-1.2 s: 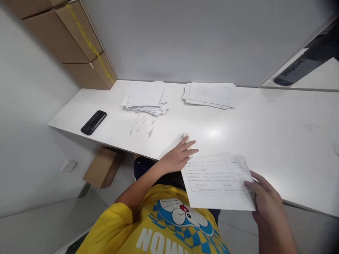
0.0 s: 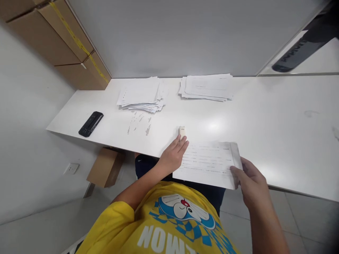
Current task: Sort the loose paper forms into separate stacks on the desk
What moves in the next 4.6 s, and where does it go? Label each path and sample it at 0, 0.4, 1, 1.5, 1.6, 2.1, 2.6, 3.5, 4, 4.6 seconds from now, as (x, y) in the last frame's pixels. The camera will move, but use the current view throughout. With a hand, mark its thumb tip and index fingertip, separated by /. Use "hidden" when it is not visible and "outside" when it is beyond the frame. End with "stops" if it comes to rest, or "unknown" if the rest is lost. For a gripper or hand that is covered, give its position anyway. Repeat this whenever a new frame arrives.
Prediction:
paper form set with printed lines: (207, 164) (206, 127) (205, 87) (207, 84) stops
white paper form set with folded edge: (139, 91) (139, 91) (139, 91) (139, 91) (139, 91) (141, 91) (147, 93) (145, 93) (141, 89) (177, 107)
left hand: (180, 152)/(189, 141) (187, 154)/(185, 136) (186, 155)/(182, 137) (184, 153)/(181, 134) (175, 137)/(169, 120) (147, 100)/(150, 100) (155, 102)/(158, 97) (153, 99)/(149, 95) (149, 91)/(150, 95) (180, 118)/(177, 122)

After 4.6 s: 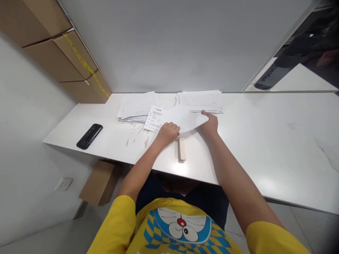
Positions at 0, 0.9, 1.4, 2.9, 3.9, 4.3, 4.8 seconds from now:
white paper form set with folded edge: (175, 120) (172, 122) (171, 126) (170, 113) (210, 176) (212, 177) (212, 133)
left hand: (178, 131)/(175, 134) (150, 122)/(145, 118) (148, 123)/(144, 121) (162, 118)/(158, 118) (170, 172)/(172, 165) (183, 160)/(187, 150) (185, 163)/(191, 154)
right hand: (202, 110)/(198, 119) (192, 126)/(191, 120) (188, 123)/(190, 120) unknown

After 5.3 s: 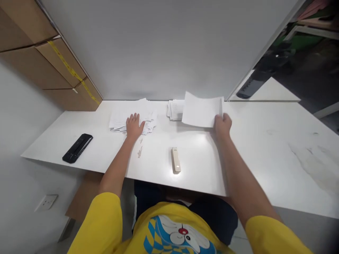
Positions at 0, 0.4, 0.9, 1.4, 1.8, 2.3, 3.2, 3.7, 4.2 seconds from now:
white paper form set with folded edge: (203, 111) (190, 113) (189, 110) (190, 108) stops
white paper form set with faint table: (130, 115) (131, 115) (132, 113) (132, 119) (168, 134) (168, 131) (184, 120) stops
left hand: (144, 122)/(140, 115) (140, 121)/(141, 120) (136, 119)/(138, 121) (144, 124)/(144, 126) (181, 141)/(177, 143) (174, 133)/(174, 129) (158, 121)/(157, 114) (162, 125)/(160, 120) (162, 124)/(161, 122)
right hand: (216, 113)/(214, 116) (206, 116)/(212, 111) (195, 122)/(197, 117) (197, 123)/(198, 118) (190, 127)/(191, 122) (190, 133)/(192, 121) (198, 127)/(198, 122) (192, 129)/(193, 123) (191, 127)/(189, 127)

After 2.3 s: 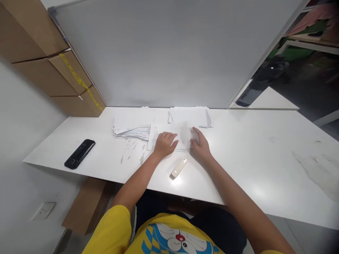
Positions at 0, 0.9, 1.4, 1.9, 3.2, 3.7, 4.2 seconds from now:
white paper form set with faint table: (171, 136) (186, 127) (184, 126) (182, 127) (278, 166) (218, 209) (218, 205)
left hand: (177, 138)/(176, 134) (161, 126)/(160, 119) (165, 130)/(162, 125) (164, 130)/(164, 128) (182, 176)/(186, 169) (177, 168)/(184, 164) (182, 172)/(186, 164)
right hand: (192, 138)/(194, 126) (200, 132)/(200, 127) (194, 135)/(195, 129) (193, 132)/(191, 132) (277, 193)/(274, 193) (248, 214)/(238, 206) (251, 215)/(243, 207)

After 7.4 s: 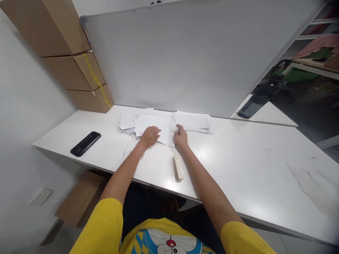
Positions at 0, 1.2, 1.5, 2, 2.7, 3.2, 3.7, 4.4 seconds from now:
plain white paper form set: (158, 129) (184, 132) (171, 138) (173, 133) (173, 138) (170, 139) (174, 139) (212, 208)
white paper form set with smudges: hidden (145, 120) (149, 126) stops
left hand: (158, 134)/(159, 132) (142, 135)/(139, 125) (162, 142)/(160, 133) (159, 137)/(148, 126) (152, 140)/(153, 137) (153, 136)/(152, 136) (150, 137)/(151, 135) (187, 175)/(191, 165)
right hand: (174, 133)/(176, 125) (198, 135)/(203, 125) (185, 137)/(183, 133) (186, 133)/(187, 128) (188, 137)/(192, 132) (186, 134)/(188, 133) (195, 139)/(196, 138) (239, 213)/(241, 207)

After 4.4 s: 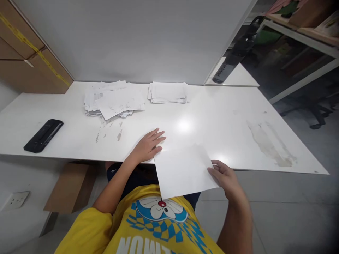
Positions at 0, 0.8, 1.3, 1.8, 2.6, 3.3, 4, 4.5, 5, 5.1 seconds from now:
plain white paper form set: (185, 171) (186, 163) hidden hidden (166, 90) stops
white paper form set with smudges: (120, 102) (120, 102) (120, 102) (120, 102) (120, 103) (134, 111) (145, 107) (148, 108) (148, 110) (148, 112)
left hand: (164, 148)/(167, 139) (162, 143)/(168, 135) (163, 141)/(161, 129) (156, 139)/(159, 131) (122, 121)/(121, 109) (131, 126)/(137, 120) (136, 126)/(138, 117) (130, 124)/(119, 109) (130, 121)/(126, 113) (130, 121)/(127, 115)
right hand: (206, 168)/(208, 163) (209, 161)/(210, 155) unknown

